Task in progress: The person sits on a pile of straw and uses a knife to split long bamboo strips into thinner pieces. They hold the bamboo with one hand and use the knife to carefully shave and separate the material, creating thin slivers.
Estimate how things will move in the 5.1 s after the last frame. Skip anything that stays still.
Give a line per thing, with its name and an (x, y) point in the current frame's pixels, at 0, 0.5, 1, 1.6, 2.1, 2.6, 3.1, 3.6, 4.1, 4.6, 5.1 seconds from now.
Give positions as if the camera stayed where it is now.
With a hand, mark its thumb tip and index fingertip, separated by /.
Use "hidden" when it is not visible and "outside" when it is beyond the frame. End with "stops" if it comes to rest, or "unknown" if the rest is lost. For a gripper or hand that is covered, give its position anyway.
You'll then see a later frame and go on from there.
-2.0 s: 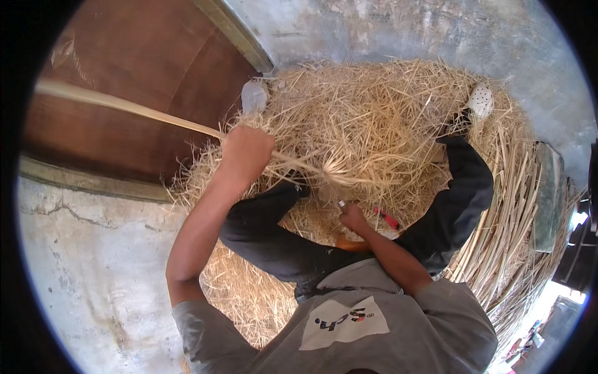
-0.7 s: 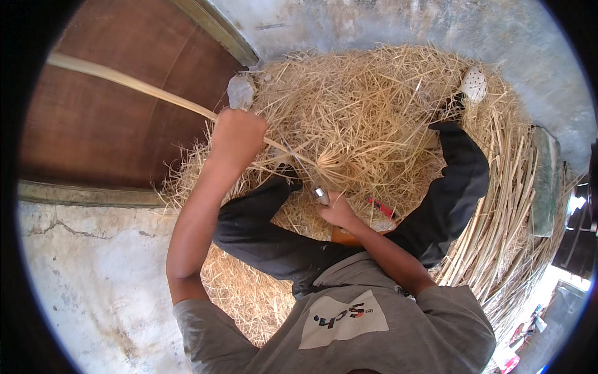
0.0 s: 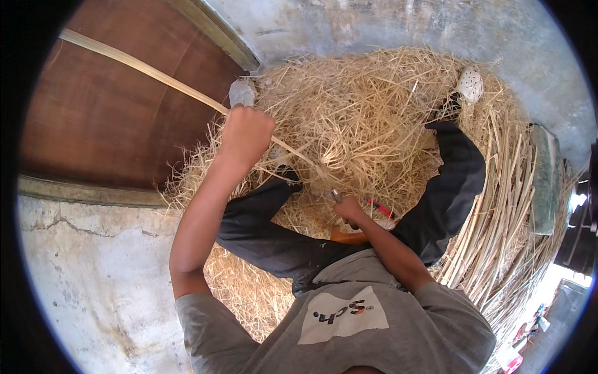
long bamboo strip: (204, 98) (198, 96) (189, 117) (199, 100) (186, 125) (182, 122) (192, 101) (187, 112) (186, 123) (194, 107) (190, 113)
long-bladed knife: (333, 190) (348, 184) (295, 182) (305, 175) (289, 176) (334, 190) (300, 176) (327, 190) (286, 174) (333, 178) (342, 190)
left hand: (259, 129)/(255, 132) (254, 122)/(251, 125) (246, 137)/(238, 136) (259, 129)/(256, 132) (240, 139)/(238, 141) (240, 140)/(237, 144) (248, 129)/(244, 133) (251, 130)/(239, 132) (238, 135)/(236, 139) (252, 126)/(249, 129) (247, 132)/(243, 137)
right hand: (334, 204)/(339, 205) (351, 207)/(351, 210) (301, 206)/(304, 201) (314, 199)/(317, 199) (310, 205)/(309, 196) (336, 207)/(338, 203) (310, 205)/(312, 203) (327, 206)/(330, 208) (309, 208)/(313, 205) (332, 208)/(333, 206) (346, 207)/(347, 203)

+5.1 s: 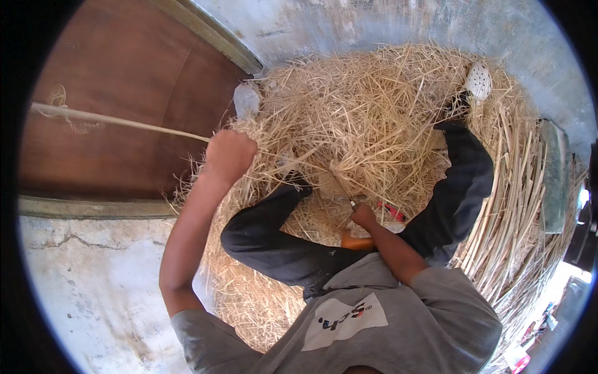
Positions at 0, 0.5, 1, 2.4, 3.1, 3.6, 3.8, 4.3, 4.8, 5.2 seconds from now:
long bamboo strip: (187, 135) (184, 141) (182, 153) (179, 174) (177, 173) (174, 181) (180, 191) (177, 193) (177, 190) (179, 173)
long-bladed knife: (348, 194) (326, 194) (347, 190) (337, 196) (303, 191) (343, 201) (340, 192) (354, 183) (303, 196) (323, 193)
left hand: (246, 149)/(243, 154) (250, 156)/(236, 157) (244, 162)/(230, 163) (244, 178)/(240, 180) (237, 178)/(235, 181) (233, 180)/(232, 184) (244, 188)/(238, 190) (232, 189)/(232, 192) (238, 185)/(229, 189) (243, 173)/(231, 178)
right hand: (353, 211)/(353, 207) (332, 212)/(335, 211) (350, 212)/(352, 215) (344, 213)/(347, 212) (324, 218)/(325, 212) (349, 216)/(352, 216) (345, 208)/(346, 209) (354, 196)/(355, 196) (322, 226)/(324, 221) (333, 220)/(336, 217)

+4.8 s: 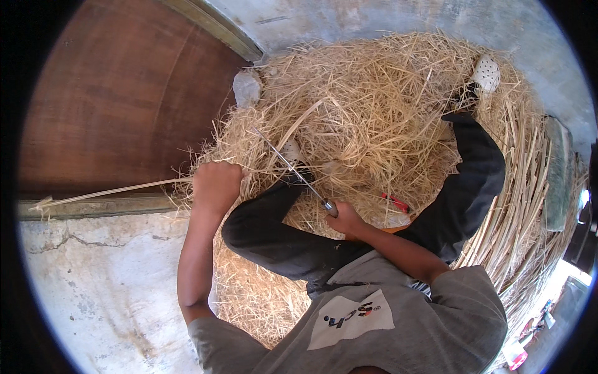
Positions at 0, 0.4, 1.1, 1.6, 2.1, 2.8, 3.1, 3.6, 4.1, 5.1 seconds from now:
long bamboo strip: (176, 180) (178, 163) (177, 167) (181, 176) (182, 176) (179, 173) (183, 174) (178, 178) (180, 170) (181, 160)
long-bladed knife: (308, 185) (329, 182) (353, 185) (327, 182) (326, 184) (353, 189) (305, 191) (304, 187) (319, 180) (347, 187)
left hand: (241, 175)/(232, 179) (247, 162)/(234, 167) (247, 166)/(235, 170) (247, 177)/(236, 180) (249, 172)/(239, 176) (249, 168)/(238, 172) (241, 172)/(239, 175) (241, 172)/(234, 176) (246, 170)/(239, 173) (251, 161)/(236, 165)
right hand: (328, 217)/(330, 212) (338, 210)/(341, 207) (356, 205)/(357, 202) (338, 208)/(339, 203) (339, 207)/(340, 203) (356, 205)/(359, 203) (321, 213)/(323, 207) (328, 209)/(329, 206) (332, 209)/(335, 203) (347, 204)/(350, 200)

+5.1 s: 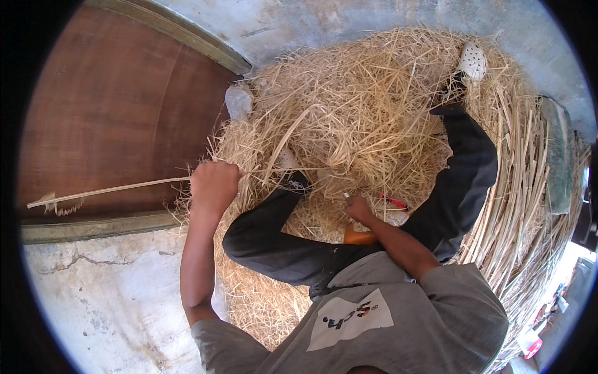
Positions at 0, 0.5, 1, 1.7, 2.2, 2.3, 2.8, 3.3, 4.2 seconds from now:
long bamboo strip: (176, 180) (177, 185) (176, 185) (178, 193) (179, 197) (179, 196) (177, 191) stops
long-bladed knife: (343, 191) (340, 191) (347, 189) (313, 192) (335, 190) (309, 188) (322, 185) (318, 186) (343, 189)
left hand: (241, 175)/(228, 180) (237, 180)/(226, 184) (237, 180)/(226, 184) (237, 186)/(227, 190) (238, 185)/(229, 190) (238, 185)/(229, 189) (238, 183)/(229, 188) stops
right hand: (344, 207)/(347, 203) (342, 205)/(345, 203) (347, 206)/(353, 202) (324, 214)/(327, 209) (338, 207)/(341, 204) (324, 211)/(326, 205) (338, 208)/(338, 203) (335, 210)/(336, 203) (348, 207)/(350, 203)

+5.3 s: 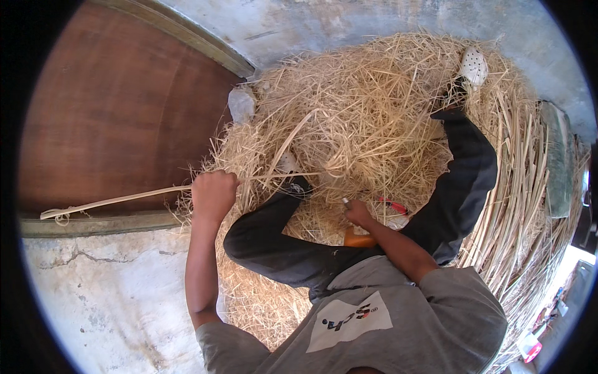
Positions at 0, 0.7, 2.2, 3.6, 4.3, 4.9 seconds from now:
long-bladed knife: (342, 195) (304, 192) (318, 192) (325, 197) (339, 192) (344, 193)
right hand: (346, 211)/(347, 207) (323, 218)/(326, 215) (330, 214)/(335, 211) (330, 215)/(332, 212) (340, 211)/(344, 208) (348, 211)/(351, 209)

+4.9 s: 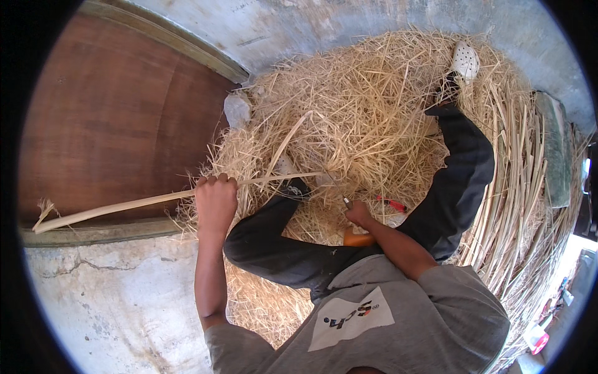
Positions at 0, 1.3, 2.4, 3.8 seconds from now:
long bamboo strip: (179, 194) (180, 193) (178, 205) (121, 161)
long-bladed knife: (341, 194) (343, 197) (311, 192) (366, 140)
left hand: (233, 185)/(229, 189) (235, 186)/(233, 190) (235, 194)/(229, 198) (114, 163)/(118, 147)
right hand: (346, 211)/(349, 209) (346, 212)/(350, 208) (332, 213)/(332, 209) (362, 168)/(366, 170)

